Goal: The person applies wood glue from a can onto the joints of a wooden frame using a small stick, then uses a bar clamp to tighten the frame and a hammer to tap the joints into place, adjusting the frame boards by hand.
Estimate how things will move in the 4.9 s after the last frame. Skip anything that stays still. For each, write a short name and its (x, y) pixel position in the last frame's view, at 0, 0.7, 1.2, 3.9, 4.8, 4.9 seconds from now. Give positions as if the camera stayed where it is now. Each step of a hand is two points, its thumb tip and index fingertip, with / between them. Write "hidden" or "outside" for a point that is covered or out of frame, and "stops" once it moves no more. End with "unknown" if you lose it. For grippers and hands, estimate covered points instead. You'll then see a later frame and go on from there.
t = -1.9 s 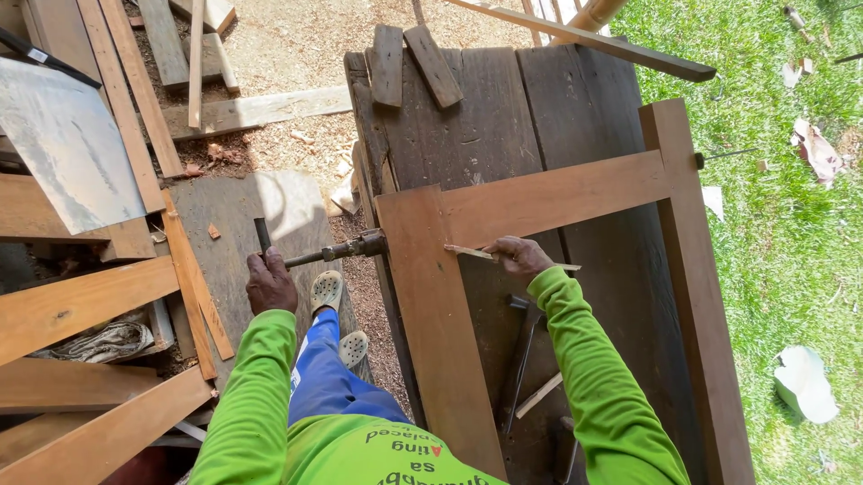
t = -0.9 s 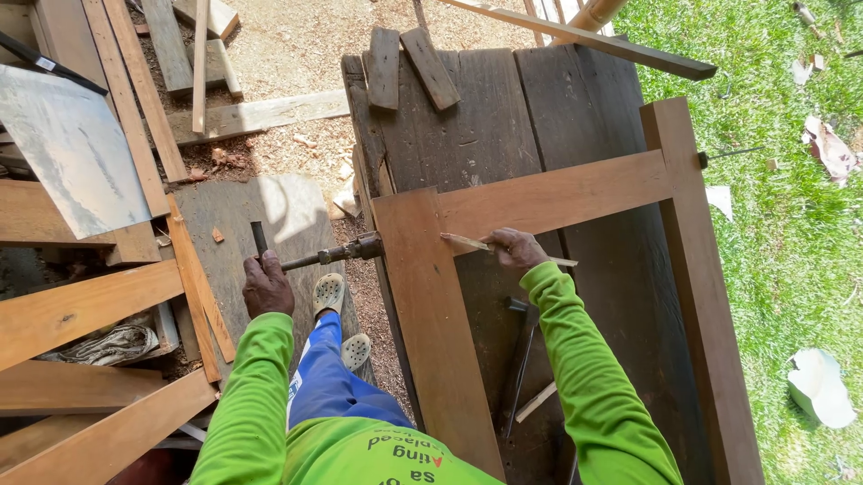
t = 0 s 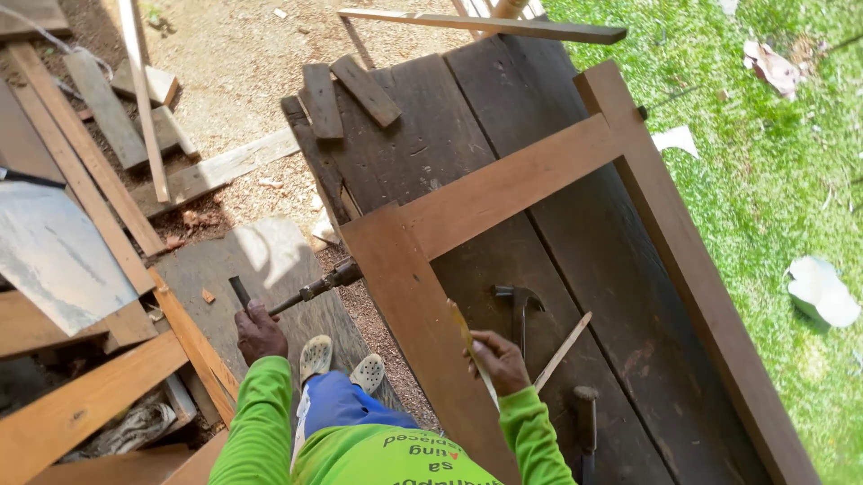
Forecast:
small wooden glue stick: (475, 354) (419, 257) (411, 228) outside outside outside
long metal bar clamp: (332, 279) (326, 229) (339, 218) hidden hidden hidden
left hand: (252, 300)/(258, 311) (255, 273)/(266, 293) (277, 284)/(273, 309) unknown
right hand: (475, 344)/(467, 335) (421, 274)/(426, 258) (412, 246)/(418, 233) outside outside outside

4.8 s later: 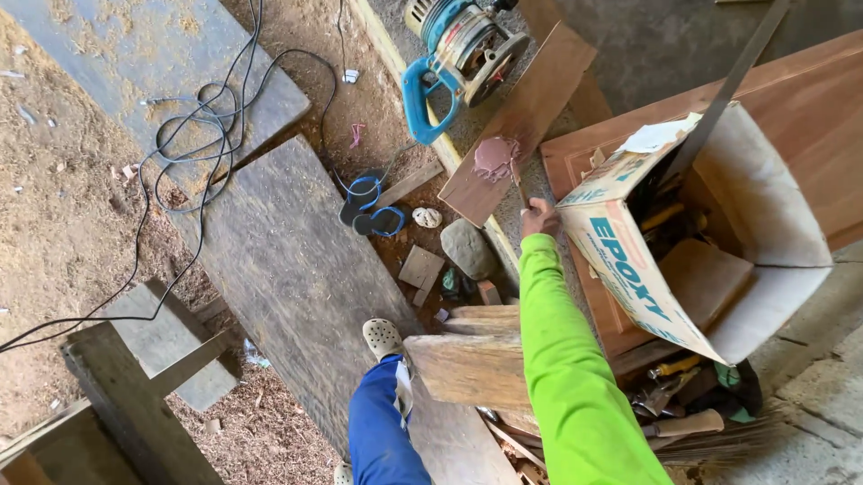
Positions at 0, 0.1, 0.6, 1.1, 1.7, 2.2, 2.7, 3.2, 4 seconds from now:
right hand: (525, 210)/(532, 200) (525, 212)/(532, 202) (439, 362)/(438, 353) (442, 288)/(453, 293) outside outside outside outside outside

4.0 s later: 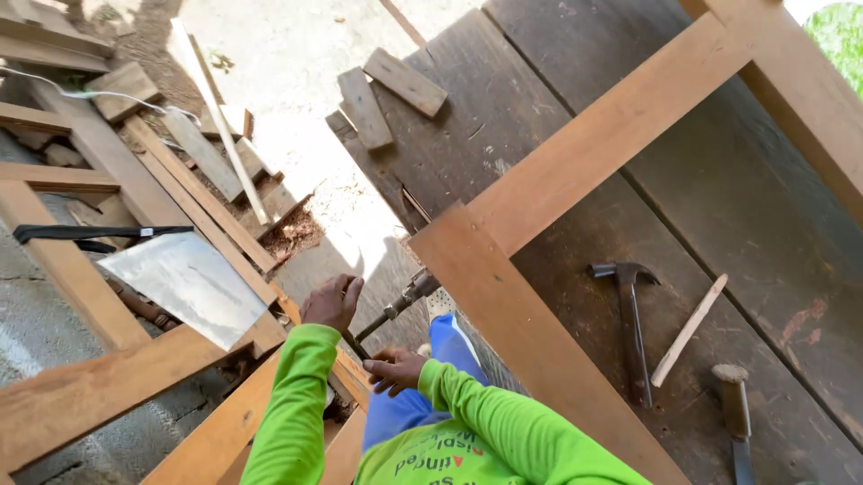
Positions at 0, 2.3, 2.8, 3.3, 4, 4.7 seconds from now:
long metal bar clamp: (409, 295) (437, 357) (454, 346) (450, 335) (455, 302) (459, 310)
left hand: (360, 278)/(355, 281) (432, 356)/(438, 368) (450, 357)/(462, 358) (449, 376)/(477, 389) (401, 294)/(410, 287) (400, 357)/(414, 374)

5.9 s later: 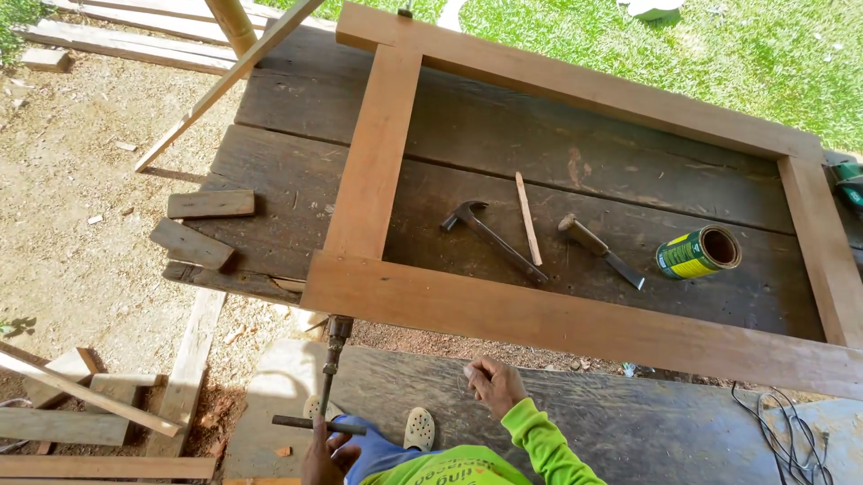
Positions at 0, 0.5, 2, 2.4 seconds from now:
long metal bar clamp: (334, 348) (337, 374) (319, 361) (324, 204)
rectangular wooden frame: (600, 330) (600, 330) (381, 203) (385, 199)
left hand: (313, 418)/(337, 423) (312, 410)/(298, 409) (340, 351)/(329, 340) (300, 330)/(297, 319)
right hand: (466, 370)/(468, 377) (470, 288)/(467, 297) (374, 197)/(388, 218) (374, 204)/(383, 219)

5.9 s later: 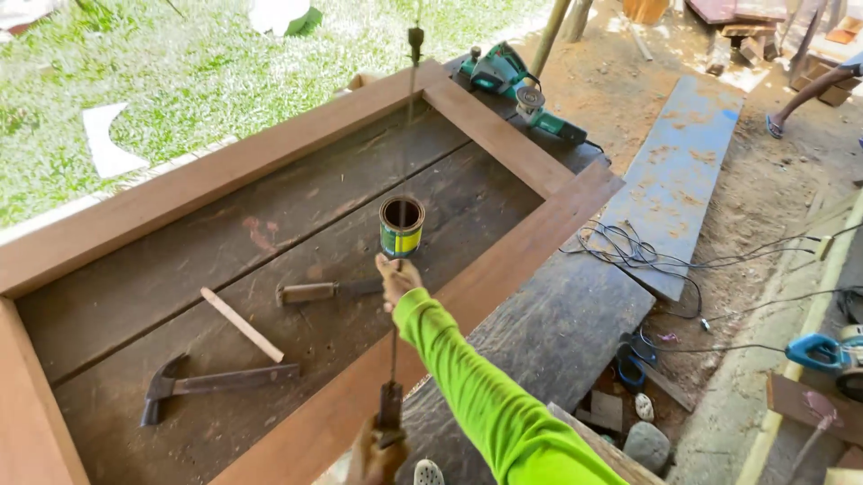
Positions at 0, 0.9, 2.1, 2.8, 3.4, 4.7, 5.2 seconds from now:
long metal bar clamp: (399, 263) (503, 168) (537, 130) (529, 124) (524, 123) stops
rectangular wooden frame: (431, 330) (431, 330) (451, 339) (483, 325) (446, 232) (452, 218) hidden
right hand: (383, 254)/(384, 266) (499, 193)/(498, 186) (557, 163)/(548, 156) (554, 157)/(546, 153) (551, 153)/(546, 151) (539, 148)/(541, 148) (540, 142)/(541, 143)

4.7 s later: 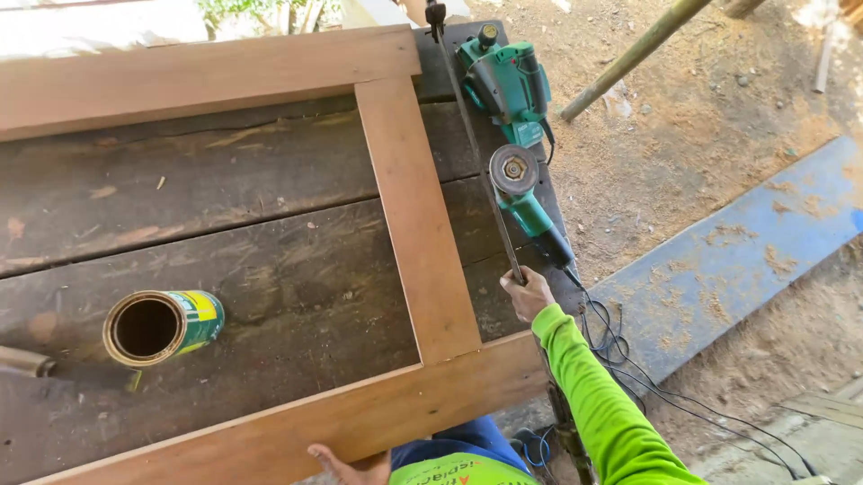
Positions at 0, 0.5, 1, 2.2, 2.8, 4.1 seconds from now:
long metal bar clamp: (502, 229) (507, 222) (499, 244) (499, 251) (486, 222) (458, 256)
right hand: (502, 285)/(507, 287) (511, 276)/(513, 278) (503, 290)/(505, 290) (501, 292)/(503, 292) (505, 290)/(507, 288) (476, 309)/(478, 297)

